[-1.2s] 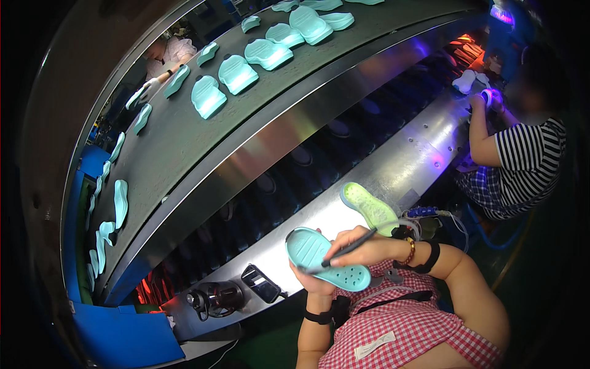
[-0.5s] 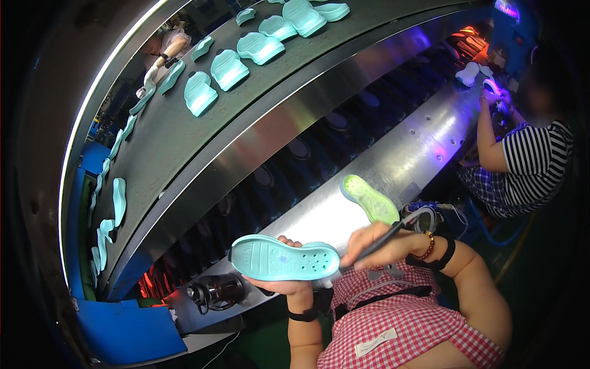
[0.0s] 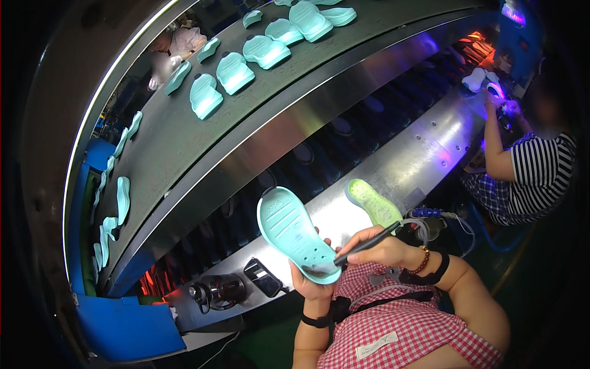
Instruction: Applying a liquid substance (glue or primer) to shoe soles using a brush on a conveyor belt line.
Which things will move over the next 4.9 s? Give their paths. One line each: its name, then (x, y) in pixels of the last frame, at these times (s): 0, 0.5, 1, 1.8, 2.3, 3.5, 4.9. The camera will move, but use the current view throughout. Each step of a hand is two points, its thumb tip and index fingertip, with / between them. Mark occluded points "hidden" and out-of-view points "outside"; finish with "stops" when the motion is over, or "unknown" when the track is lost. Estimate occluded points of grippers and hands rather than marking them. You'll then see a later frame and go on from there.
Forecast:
turquoise shoe sole: (297, 236) (348, 244) (334, 260) (320, 257) (301, 259) (307, 229) (358, 238)
black glue brush with hose: (360, 247) (377, 258) (381, 246) (378, 253) (386, 268) (381, 246) (389, 227)
left hand: (277, 263)/(297, 233) (319, 249)/(341, 245) (301, 272)/(324, 259) (280, 262)/(314, 236) (258, 279)/(282, 237) (289, 254)/(306, 224) (339, 250)/(357, 238)
right hand: (351, 260)/(342, 254) (371, 275)/(357, 273) (379, 257)/(366, 251) (368, 270)/(360, 262) (379, 281)/(368, 278) (375, 265)/(363, 260) (383, 236)/(376, 231)

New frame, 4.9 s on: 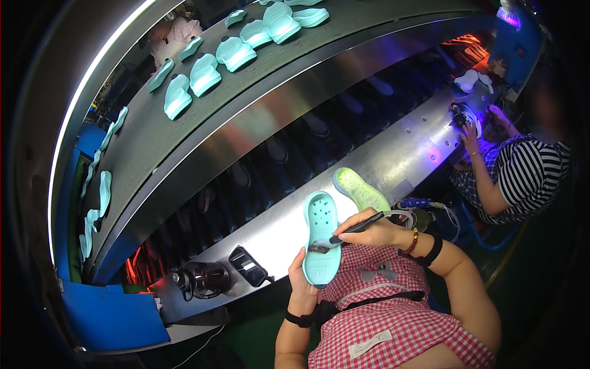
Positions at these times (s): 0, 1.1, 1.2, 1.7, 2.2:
turquoise shoe sole: (322, 238) (127, 154) stops
black glue brush with hose: (350, 231) (373, 213) (376, 213) (381, 195) (361, 210)
turquoise shoe sole: (177, 96) (177, 96) (177, 96) (178, 150) (317, 244)
left hand: (302, 249)/(322, 238) (173, 116)/(156, 111) (194, 122)/(173, 112) (152, 177)/(151, 170) (279, 255)/(309, 231)
right hand: (344, 239)/(336, 234) (374, 211)/(366, 209) (376, 212)/(368, 208) (380, 197)/(377, 192) (356, 211)/(351, 206)

